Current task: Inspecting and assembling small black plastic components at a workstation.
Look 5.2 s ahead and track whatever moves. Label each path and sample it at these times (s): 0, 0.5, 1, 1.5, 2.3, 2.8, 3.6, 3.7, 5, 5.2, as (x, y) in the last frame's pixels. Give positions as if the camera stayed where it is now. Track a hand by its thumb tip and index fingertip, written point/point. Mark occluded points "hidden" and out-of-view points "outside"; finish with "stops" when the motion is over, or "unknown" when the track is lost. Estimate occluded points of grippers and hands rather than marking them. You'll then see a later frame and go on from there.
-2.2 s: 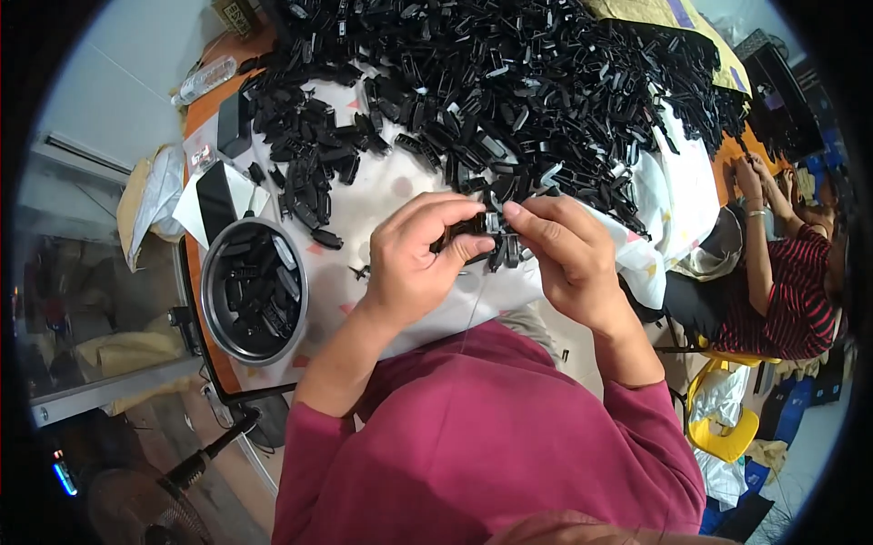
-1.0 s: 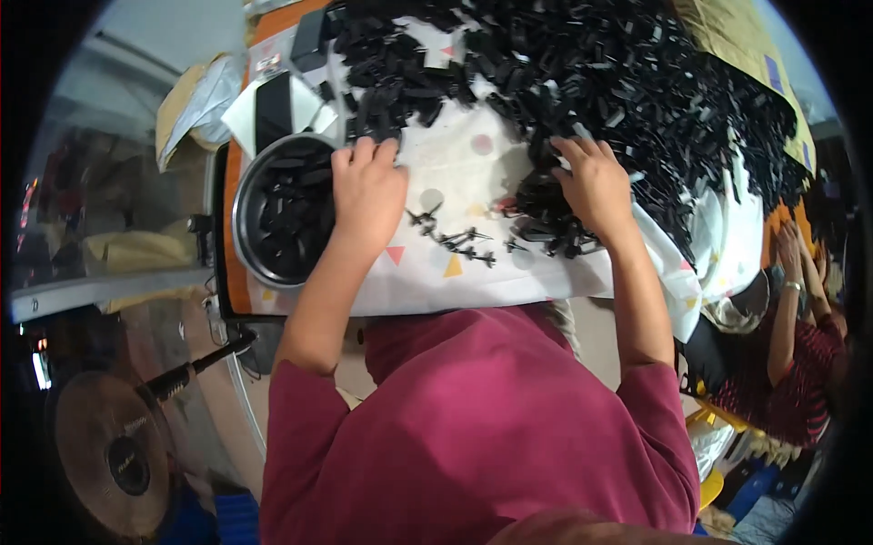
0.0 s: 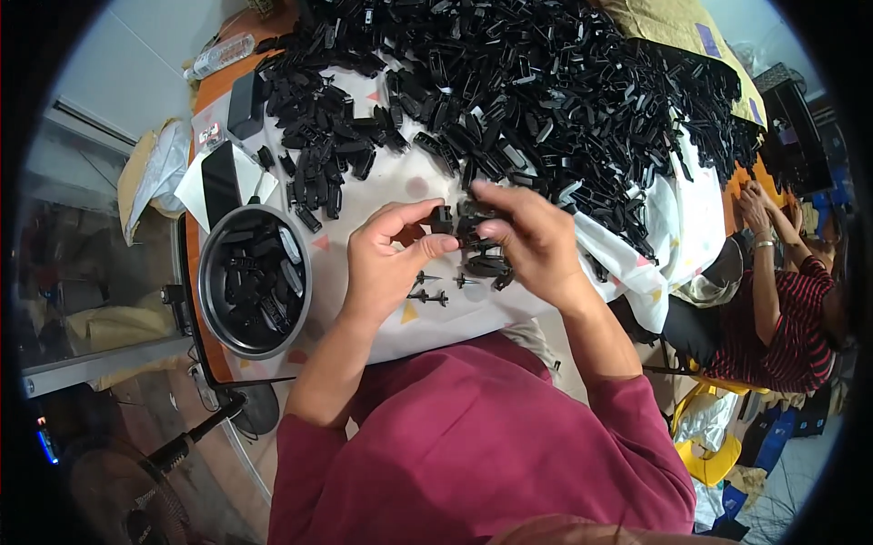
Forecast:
black plastic housing: (441, 219) (448, 233) (444, 238) hidden hidden hidden hidden hidden hidden hidden
black plastic housing: hidden hidden hidden hidden (441, 236) (445, 243) (434, 217) (431, 214) (366, 207) (379, 211)
left hand: (450, 241)/(439, 207) (456, 254)/(447, 219) (425, 235)/(433, 219) (347, 210)/(335, 201) (450, 258)/(445, 211) (463, 266)/(441, 228) (413, 208)/(419, 196) (411, 207)/(417, 195) (350, 176)/(367, 180) (364, 181)/(379, 178)
right hand: (485, 225)/(479, 192) (474, 251)/(471, 223) (458, 255)/(460, 239) (513, 162)/(517, 144) (489, 208)/(484, 197) (471, 225)/(482, 235) (453, 239)/(466, 217) (454, 238)/(467, 211) (729, 231)/(749, 242) (645, 230)/(652, 215)

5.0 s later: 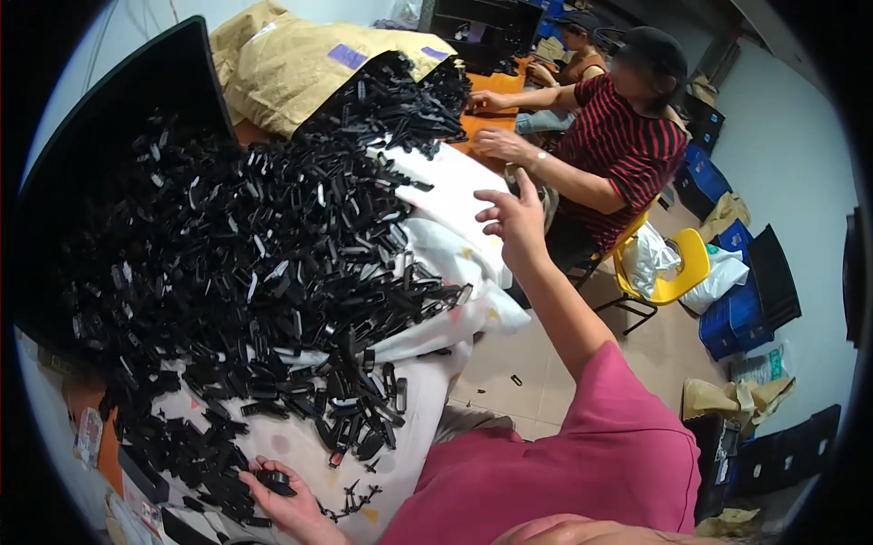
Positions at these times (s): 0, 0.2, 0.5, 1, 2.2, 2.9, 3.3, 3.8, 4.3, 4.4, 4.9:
left hand: (244, 474)/(254, 465) (254, 467)/(259, 451) (264, 469)/(262, 460) (266, 468)/(264, 458) (258, 413)/(244, 401) (271, 448)/(268, 432) (284, 448)/(267, 434) (277, 446)/(269, 436) stops
right hand: (486, 201)/(513, 173) (428, 294)/(423, 272) (398, 327)/(387, 311) (377, 378)/(366, 365) (290, 366)/(268, 364) (431, 82)/(443, 49) (295, 292)/(304, 272) (315, 340)/(306, 307) (410, 330)/(396, 264) (402, 331)/(383, 264) (343, 351)/(297, 299)

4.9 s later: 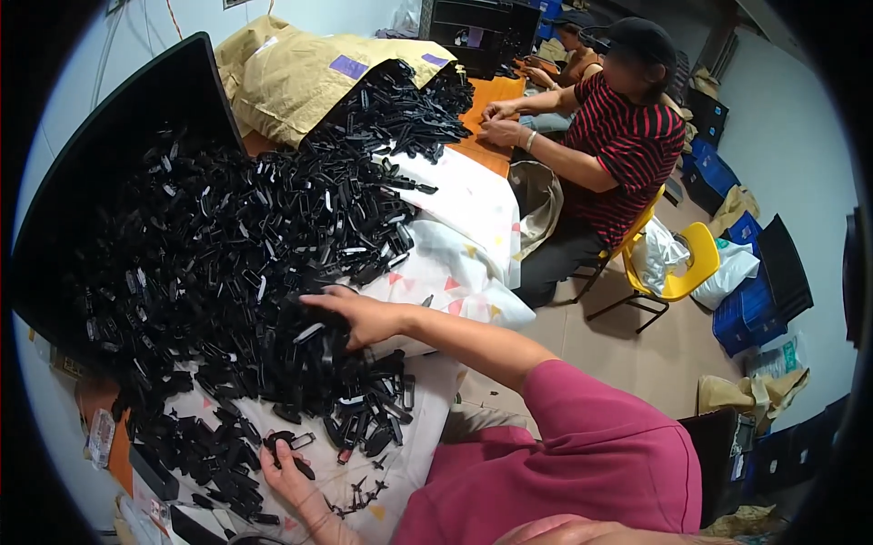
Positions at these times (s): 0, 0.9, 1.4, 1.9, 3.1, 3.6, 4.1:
black plastic housing: (280, 440) (270, 456) hidden hidden (273, 445) (249, 446) (270, 443)
left hand: (278, 442)/(277, 437) (274, 448)/(271, 443) (273, 450)/(269, 446) (280, 445)/(257, 442) (278, 444)/(270, 437) (255, 441)/(247, 434) (278, 438)/(256, 429)
right hand: (348, 348)/(302, 298) (366, 213)/(376, 184) (304, 289)/(298, 256) (300, 348)/(275, 314) (274, 329)/(253, 306) (288, 373)/(268, 360) (292, 395)/(282, 388)

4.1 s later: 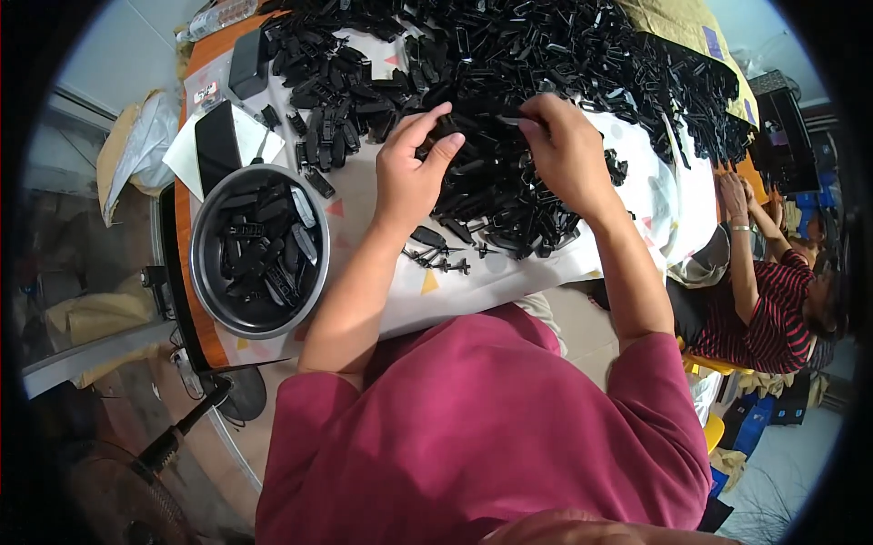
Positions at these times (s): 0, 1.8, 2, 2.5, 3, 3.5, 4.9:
left hand: (456, 138)/(443, 113) (292, 228)/(270, 203) (351, 157)/(339, 141) (403, 102)/(373, 90) (326, 29)/(304, 16) (369, 78)/(348, 54) (485, 212)/(477, 159)
right hand: (521, 129)/(519, 116) (488, 176)/(483, 154) (470, 180)/(470, 162) (542, 164)/(543, 138) (580, 198)/(580, 182) (576, 207)/(572, 186) (537, 204)/(540, 165)

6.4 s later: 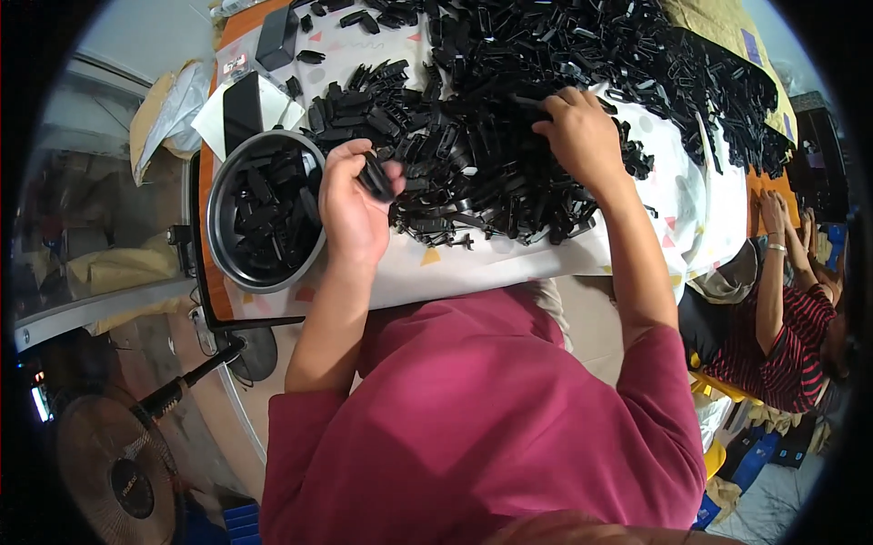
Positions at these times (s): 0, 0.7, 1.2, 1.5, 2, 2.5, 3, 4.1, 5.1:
black plastic housing: hidden hidden (474, 158) (481, 163) (497, 184) (334, 145) hidden hidden hidden
black plastic clip frame: hidden (550, 164) (507, 155) (511, 165) hidden hidden hidden hidden hidden
black plastic housing: hidden hidden hidden hidden hidden hidden hidden (464, 149) (390, 172)
left hand: (354, 158)/(367, 146) (435, 165)/(415, 159) (484, 180)/(478, 143) (490, 186)/(483, 148) (472, 175)/(483, 156) (331, 101)/(329, 102) (397, 129)/(372, 127) (471, 164)/(470, 129) (345, 171)/(352, 154)
right hand: (545, 127)/(551, 111) (549, 166)/(548, 147) (515, 169)/(512, 139) (520, 179)/(520, 148) (495, 200)/(507, 169) (532, 112)/(538, 105) (531, 123)/(528, 105) (494, 187)/(493, 153) (443, 160)/(437, 138)

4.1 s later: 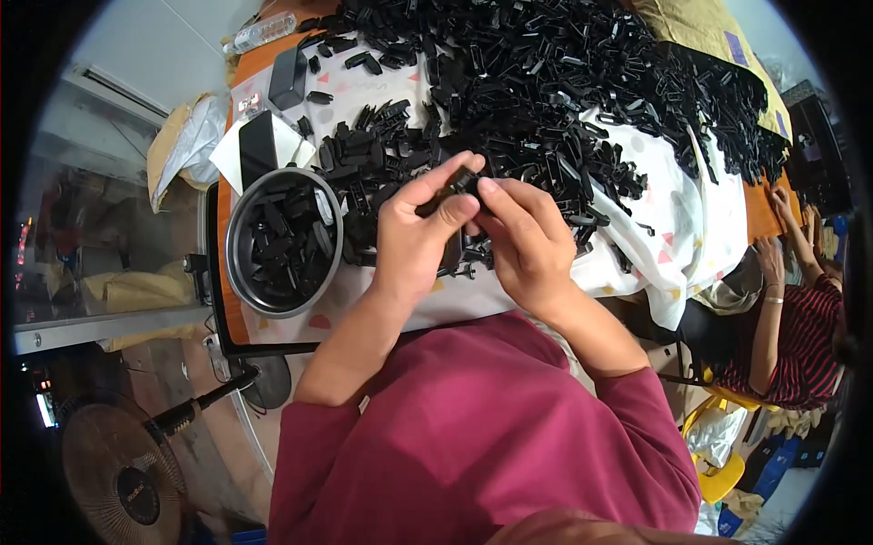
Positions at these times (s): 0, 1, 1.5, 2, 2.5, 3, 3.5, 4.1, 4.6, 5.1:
black plastic housing: (461, 184) (397, 207) hidden hidden hidden hidden hidden hidden hidden hidden
black plastic housing: hidden hidden hidden (432, 168) (412, 164) (422, 169) (434, 174) (479, 192) (473, 201) (337, 170)
black plastic clip frame: hidden hidden hidden (507, 155) (451, 190) (162, 292) (575, 139) (505, 195) hidden hidden
left hand: (467, 197)/(466, 165) (357, 206)/(362, 190) (384, 160)/(372, 144) (436, 181)/(426, 164) (422, 177)/(410, 138) (357, 171)/(363, 131) (451, 195)/(432, 148) (479, 216)/(476, 170) (480, 220)/(476, 175) (329, 146)/(337, 146)
right hand: (491, 217)/(485, 186) (445, 195)/(439, 174) (499, 138)/(497, 127) (496, 167)/(493, 138) (462, 197)/(454, 176) (246, 248)/(164, 240) (626, 156)/(615, 119) (528, 212)/(513, 180) (495, 225)/(494, 194) (501, 140)/(493, 126)

